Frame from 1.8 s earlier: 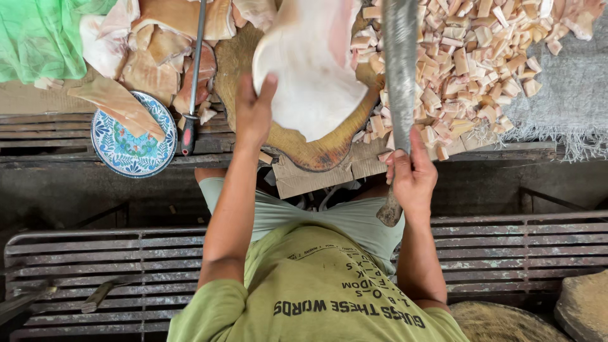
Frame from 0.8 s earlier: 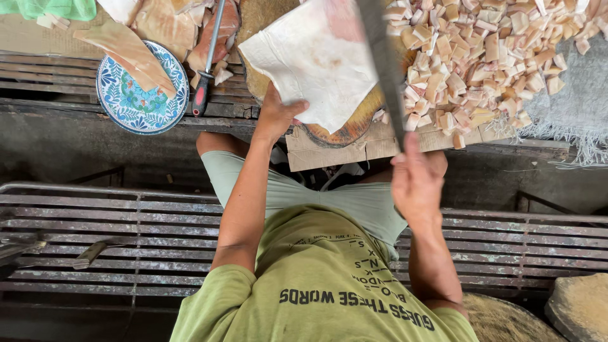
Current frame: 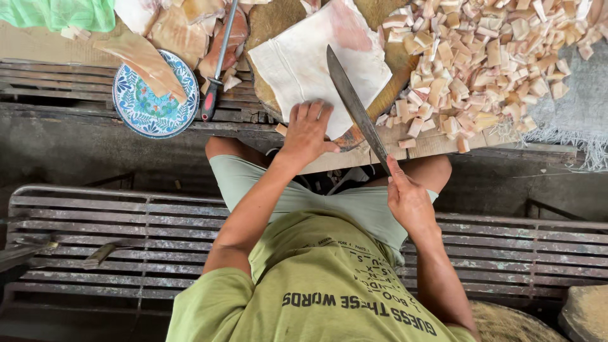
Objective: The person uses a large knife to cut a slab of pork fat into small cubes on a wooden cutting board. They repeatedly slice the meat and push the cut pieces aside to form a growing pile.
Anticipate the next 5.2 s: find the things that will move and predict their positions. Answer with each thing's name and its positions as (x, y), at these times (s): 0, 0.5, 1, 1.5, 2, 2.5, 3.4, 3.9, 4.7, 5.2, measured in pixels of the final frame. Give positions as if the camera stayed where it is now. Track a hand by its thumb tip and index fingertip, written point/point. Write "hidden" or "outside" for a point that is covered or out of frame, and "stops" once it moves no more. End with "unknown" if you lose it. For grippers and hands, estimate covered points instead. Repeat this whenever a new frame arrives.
large knife: (363, 118) (362, 114) (354, 106) (363, 116) (368, 111) (362, 107) (344, 100) (342, 116) (374, 74) (331, 96)
pink-patched slab of pork fat: (319, 65) (321, 65) (320, 66) (320, 66) (323, 62) (321, 61) (324, 87) (325, 91) (327, 82) (355, 82)
left hand: (335, 151)/(330, 106) (326, 144)/(337, 105) (334, 143)/(350, 111) (325, 137)/(349, 109) (332, 150)/(349, 115) (328, 111)/(342, 96) (317, 142)/(324, 125) (314, 139)/(320, 121) (305, 137)/(301, 124) (265, 108)/(258, 95)
right hand: (391, 180)/(389, 154) (393, 180)/(392, 153) (383, 169)/(383, 142) (386, 174)/(389, 149) (381, 171)/(387, 148) (382, 171)/(386, 146) (374, 169)/(376, 144) (374, 179)/(371, 152) (382, 142)/(393, 119) (361, 157)/(359, 128)

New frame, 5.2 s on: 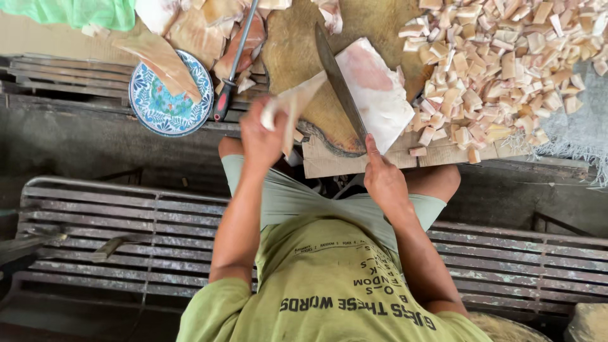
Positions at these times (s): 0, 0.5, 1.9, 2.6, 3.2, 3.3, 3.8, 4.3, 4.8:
large knife: (348, 100) (413, 100) (447, 72) (427, 91) (413, 80) (453, 75) (409, 90) (397, 97) (397, 98)
pink-patched slab of pork fat: (375, 90) (375, 90) (379, 111) (362, 90) (363, 90) (366, 90) (362, 94) (351, 73) (362, 58)
long white piece of pork fat: (293, 105) outside (348, 17) stops
left hand: (283, 108)/(277, 95) (312, 3)/outside (363, 85)/(369, 77) (329, 94)/(326, 81) (329, 87)/(322, 74) (328, 88)/(323, 74) (326, 92)/(323, 79) (337, 46)/(338, 38) (344, 41)/(348, 32)
right hand: (373, 162)/(373, 133) (409, 162)/(422, 136) (460, 131)/(465, 109) (429, 151)/(440, 125) (426, 151)/(437, 122) (449, 151)/(467, 128) (423, 158)/(429, 129) (411, 164)/(418, 133) (409, 161)/(416, 130)

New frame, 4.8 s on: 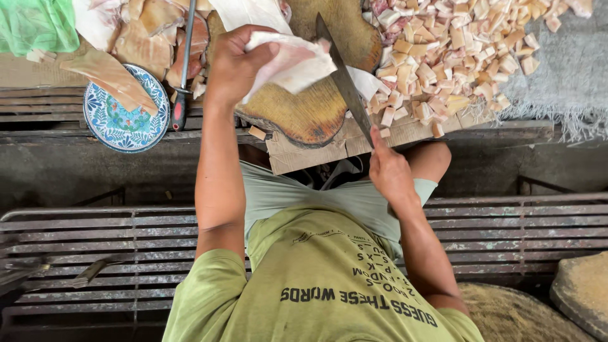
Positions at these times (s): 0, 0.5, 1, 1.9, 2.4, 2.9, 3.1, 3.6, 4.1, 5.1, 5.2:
large knife: (351, 93) (379, 74) (345, 82) (335, 68) (349, 96) (380, 86) (346, 99) (366, 108) (358, 78) (345, 82) (335, 69)
pink-patched slab of pork fat: (293, 63) (319, 86) (314, 90) (316, 94) (311, 102) (299, 104) (293, 100) (328, 78) (323, 84) (326, 98) (325, 95)
left hand: (279, 46)/(282, 36) (289, 75)/(290, 70) (289, 86)/(286, 82) (305, 86)/(296, 73) (296, 95)/(291, 87) (282, 100)/(276, 95) (275, 99)/(270, 93) (306, 75)/(302, 66) (310, 82)/(300, 65) (318, 93)/(317, 74) (321, 86)/(319, 65)
right hand: (375, 154)/(374, 123) (391, 139)/(396, 110) (371, 149)/(370, 119) (361, 135)/(362, 102) (371, 163)/(374, 133) (384, 166)/(393, 140) (370, 173)/(372, 144) (379, 153)/(382, 126) (373, 153)/(379, 125) (372, 148)/(371, 112) (361, 137)/(361, 100)

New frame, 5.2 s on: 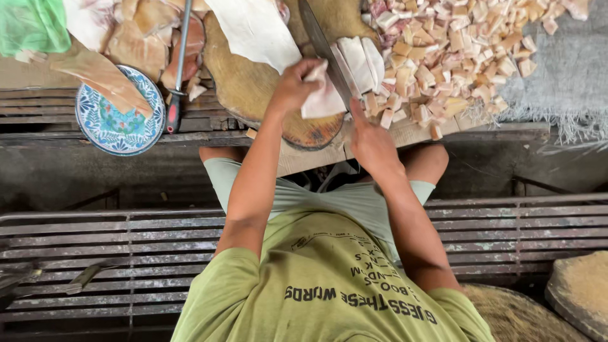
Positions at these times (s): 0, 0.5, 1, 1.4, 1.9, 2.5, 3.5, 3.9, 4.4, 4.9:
large knife: (333, 66) (348, 99) (327, 76) (389, 63) (336, 86) (343, 93) (417, 86) (416, 89) (394, 88) (389, 88)
pink-patched slab of pork fat: (322, 93) (314, 70) (317, 82) (323, 80) (319, 90) (299, 62) hidden hidden hidden hidden
strip of pork fat: hidden hidden hidden hidden hidden hidden hidden hidden (324, 59) (347, 90)
bunch of pork fat strips: (360, 65) (360, 65) (360, 65) (360, 65) (360, 65) (360, 65) (374, 76) (388, 52) (301, 9) (301, 9)
left hand: (318, 83)/(316, 63) (303, 66)/(297, 55) (294, 75)/(291, 63) (299, 74)/(297, 65) (311, 76)/(312, 67) (287, 60)/(285, 54) (339, 94)/(386, 61) (351, 75)/(364, 55) (321, 71)/(307, 46) (346, 101)/(341, 72)
right hand: (358, 135)/(359, 98) (368, 153)/(370, 122) (360, 151)/(360, 121) (392, 146)/(408, 121) (362, 147)/(361, 115) (366, 164)/(369, 134) (409, 143)/(425, 117) (410, 142)/(425, 116) (393, 147)/(405, 120) (391, 155)/(401, 126)

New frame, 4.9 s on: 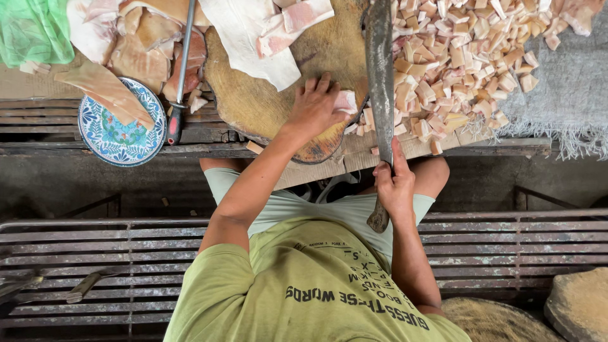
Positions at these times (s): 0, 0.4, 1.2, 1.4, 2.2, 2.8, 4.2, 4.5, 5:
large knife: (382, 100) (389, 93) (391, 94) (353, 97) (403, 93) (388, 100) (409, 91) (401, 91) (379, 98)
strip of pork fat: (342, 101) (336, 99) (333, 104) (327, 109) (330, 105) (331, 105) hidden hidden hidden
strip of pork fat: hidden hidden hidden hidden hidden hidden hidden (285, 23) (322, 102)
left hand: (341, 111)/(336, 83) (335, 118)/(326, 86) (334, 122)/(324, 92) (320, 127)/(313, 101) (327, 123)/(318, 101) (328, 127)/(313, 101) (298, 24)/(297, 12) (312, 31)/(306, 16) (309, 110)/(312, 100)
right hand: (385, 166)/(395, 137) (396, 165)/(407, 140) (388, 171)/(397, 146) (377, 168)/(378, 138) (392, 168)/(408, 148) (382, 175)/(393, 156) (409, 153)/(419, 128) (403, 155)/(412, 129) (391, 164)/(397, 135)

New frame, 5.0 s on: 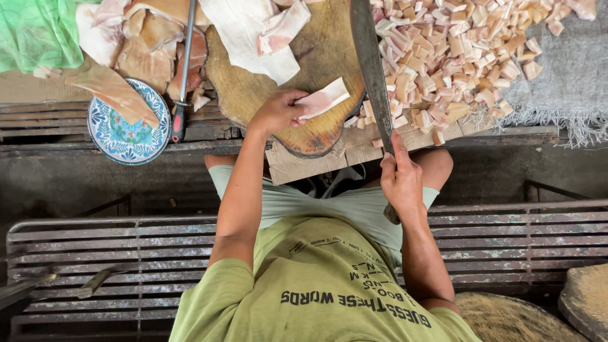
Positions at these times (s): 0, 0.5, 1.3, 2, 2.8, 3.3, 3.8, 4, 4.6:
large knife: (377, 93) (343, 90) (377, 85) (371, 86) (344, 93) (362, 87) (381, 90) (380, 87) (387, 86)
strip of pork fat: (321, 100) (320, 102) (324, 99) (325, 99) (331, 90) hidden hidden hidden hidden
strip of pork fat: (283, 33) (283, 33) (283, 33) (283, 33) (283, 33) (283, 33) (277, 26) (279, 26) (329, 89)
left hand: (308, 108)/(311, 98) (309, 109)/(311, 97) (312, 103)/(310, 92) (318, 102)/(311, 96) (305, 104)/(296, 98) (275, 45)/(258, 15) (282, 39)/(281, 15) (281, 43)/(280, 25) (325, 90)/(325, 77)
right hand: (392, 159)/(397, 130) (373, 160)/(375, 133) (387, 162)/(395, 134) (375, 163)/(380, 139) (371, 167)/(373, 139) (384, 151)/(386, 123) (393, 152)/(398, 127) (393, 151)/(398, 124) (395, 152)/(403, 126)

